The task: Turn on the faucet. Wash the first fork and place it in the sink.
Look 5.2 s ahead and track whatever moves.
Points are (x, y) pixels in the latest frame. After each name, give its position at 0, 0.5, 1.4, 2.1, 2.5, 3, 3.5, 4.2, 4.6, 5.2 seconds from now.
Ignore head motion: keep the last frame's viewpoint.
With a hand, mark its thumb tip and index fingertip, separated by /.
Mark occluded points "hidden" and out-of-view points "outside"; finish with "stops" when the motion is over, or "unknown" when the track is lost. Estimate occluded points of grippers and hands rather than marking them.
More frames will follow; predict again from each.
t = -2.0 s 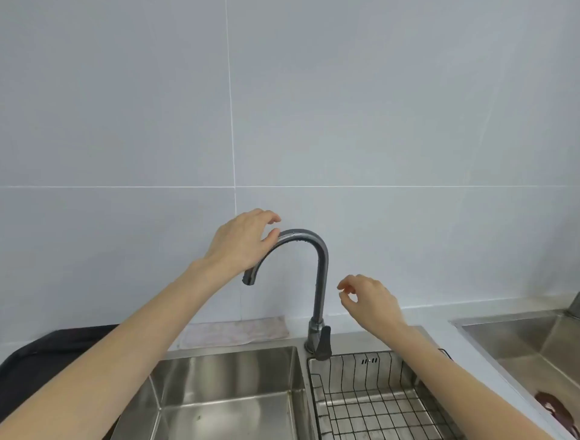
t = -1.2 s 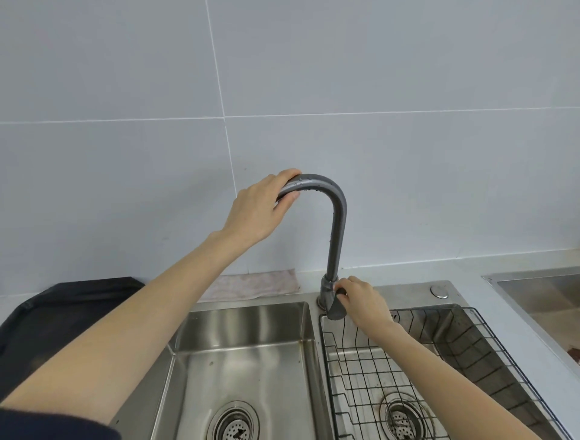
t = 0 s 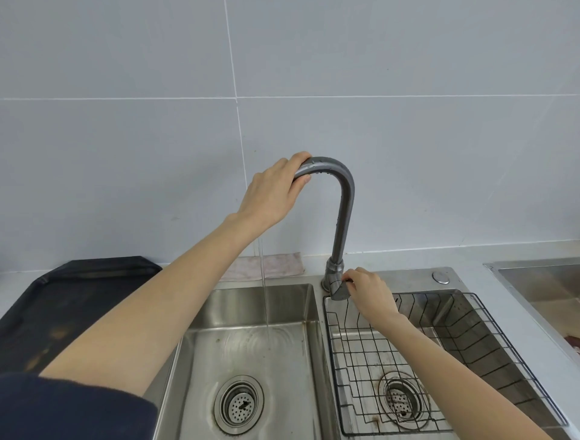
long twisted metal fork with spoon end: hidden hidden (79, 347) (73, 358) (76, 358) (82, 344) (185, 338) (227, 344) (242, 334) (260, 316)
left hand: (307, 170)/(310, 152) (268, 228)/(257, 181) (93, 352)/(96, 322) (83, 351)/(87, 348) (86, 346)/(89, 350) (101, 330)/(106, 331) (197, 329)/(198, 330) (247, 314)/(244, 317) (253, 312)/(256, 315) (268, 295)/(277, 298)
right hand: (350, 278)/(344, 277) (318, 300)/(320, 263) (150, 352)/(156, 326) (115, 324)/(110, 323) (115, 323)/(109, 326) (120, 319)/(122, 312) (215, 306)/(215, 306) (256, 289)/(253, 286) (257, 270)/(262, 260) (266, 266)/(266, 258)

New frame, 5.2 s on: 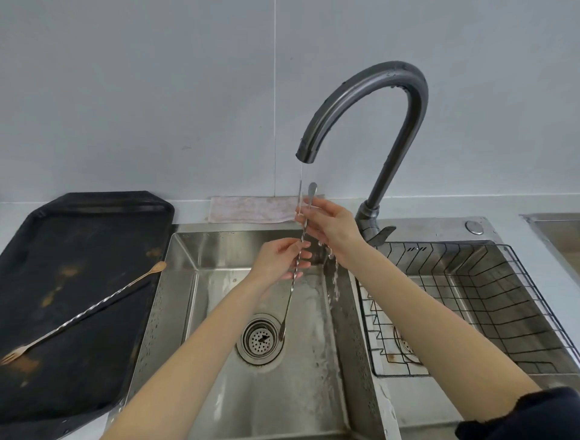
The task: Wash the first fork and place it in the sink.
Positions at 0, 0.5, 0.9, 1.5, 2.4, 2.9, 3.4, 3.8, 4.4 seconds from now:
long twisted metal fork with spoon end: (297, 265) (296, 256) (295, 274) (292, 246) (293, 252) (305, 257) (303, 254) (304, 252) (300, 239)
left hand: (303, 241)/(311, 245) (302, 229)/(309, 234) (303, 238)/(307, 239) (294, 243)/(306, 246) (303, 259)/(304, 263) (309, 207)/(310, 211) (299, 199)/(306, 196) (303, 196)/(312, 200) (308, 198)/(307, 190)
right hand: (301, 210)/(300, 201) (297, 203)/(291, 203) (299, 194)/(292, 189) (304, 247)/(292, 245) (295, 293)/(287, 292) (308, 298)/(299, 298) (301, 292)/(300, 296) (305, 290)/(302, 288) (297, 267)/(297, 267)

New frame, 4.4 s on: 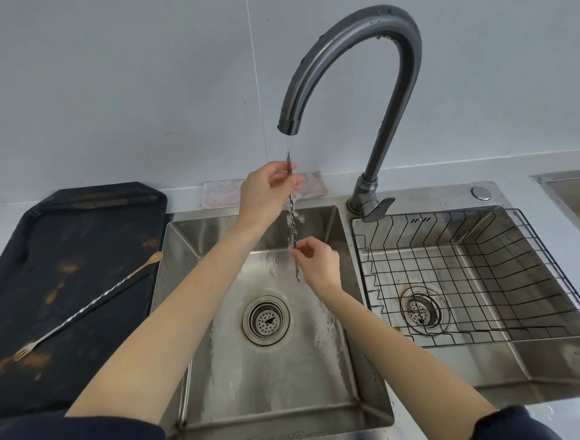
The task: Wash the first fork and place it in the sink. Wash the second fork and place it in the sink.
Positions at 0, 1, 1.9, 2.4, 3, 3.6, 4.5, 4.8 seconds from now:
long twisted metal fork with spoon end: (293, 219) (292, 218) (265, 182) (251, 206) (266, 286) (273, 315) (264, 302) (264, 302)
left hand: (297, 174)/(297, 166) (296, 167)/(301, 168) (255, 169)/(265, 172) (221, 196)/(233, 199) (242, 276)/(243, 274) (247, 305)/(249, 303) (244, 299)/(242, 280) (220, 293)/(219, 266)
right hand: (294, 247)/(294, 247) (289, 236)/(286, 243) (283, 195)/(281, 194) (296, 213)/(294, 210) (302, 274)/(300, 274) (307, 293)/(303, 295) (272, 299)/(271, 276) (249, 298)/(249, 269)

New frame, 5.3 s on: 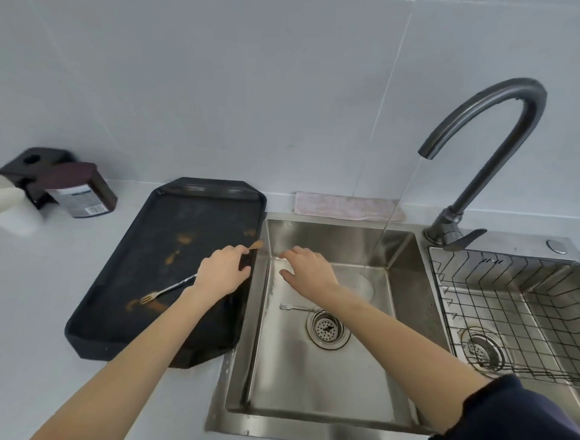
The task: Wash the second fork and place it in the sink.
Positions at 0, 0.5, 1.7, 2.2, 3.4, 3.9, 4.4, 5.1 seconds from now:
long twisted metal fork with spoon end: (201, 274) (206, 271) (318, 258) (365, 273) (391, 232) (393, 231) (384, 235) (381, 227)
left hand: (247, 262)/(245, 246) (210, 267)/(208, 256) (325, 251)/(328, 250) (376, 258)/(383, 259) (379, 240)/(388, 244) (386, 243)/(394, 245) (385, 241)/(386, 247) (389, 220)/(401, 224)
right hand: (282, 265)/(279, 252) (237, 257)/(228, 250) (346, 230)/(351, 227) (391, 225)/(390, 219) (413, 181)/(412, 171) (409, 173)/(397, 173) (401, 182)/(400, 167) (397, 236)/(383, 235)

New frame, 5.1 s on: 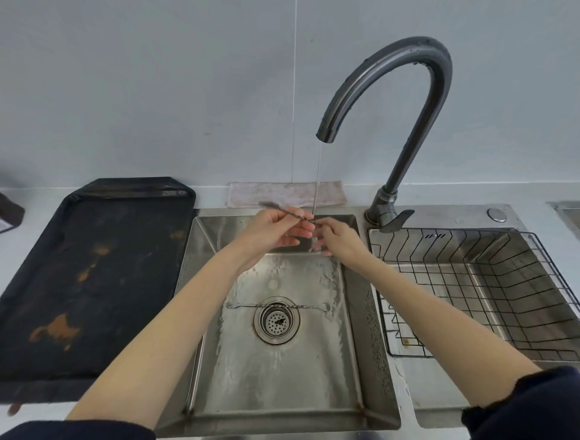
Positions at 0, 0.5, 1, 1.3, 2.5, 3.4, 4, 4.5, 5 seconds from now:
long twisted metal fork with spoon end: (304, 219) (312, 233) (318, 233) (325, 231) (317, 219) (264, 214) (273, 266) (275, 304) (275, 304)
left hand: (302, 213)/(313, 217) (317, 227)/(321, 229) (323, 184)/(332, 191) (330, 172)/(336, 174) (322, 158)/(334, 164) (219, 213)/(220, 211) (230, 263)/(231, 264) (238, 306)/(238, 304) (235, 312)/(238, 309)
right hand: (324, 226)/(313, 225) (310, 278)/(310, 284) (315, 280)/(321, 288) (321, 275)/(321, 282) (318, 257)/(314, 259) (311, 211)/(309, 211) (314, 262)/(309, 263) (314, 296)/(311, 296) (315, 298)/(313, 298)

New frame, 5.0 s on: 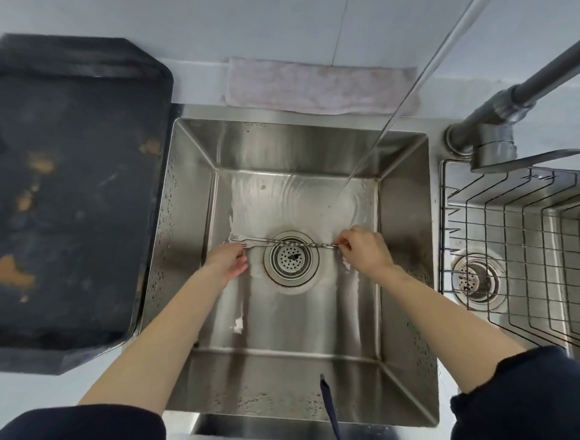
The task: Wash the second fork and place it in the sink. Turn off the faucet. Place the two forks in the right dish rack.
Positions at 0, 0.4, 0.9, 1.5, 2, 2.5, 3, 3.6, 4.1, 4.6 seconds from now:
dark gray faucet lever: (523, 161) (523, 161) (523, 161) (519, 165) (516, 161) (516, 161) (519, 157) (533, 150) stops
left hand: (242, 249)/(244, 246) (248, 242)/(252, 235) (317, 140)/(309, 101) unknown
right hand: (342, 242)/(338, 239) (354, 242)/(348, 219) (435, 227)/(430, 188) outside/(570, 141) outside/(562, 146) outside/(561, 138) outside/(571, 119) (454, 169)/(452, 126) (359, 208)/(352, 187) (336, 232)/(326, 224)

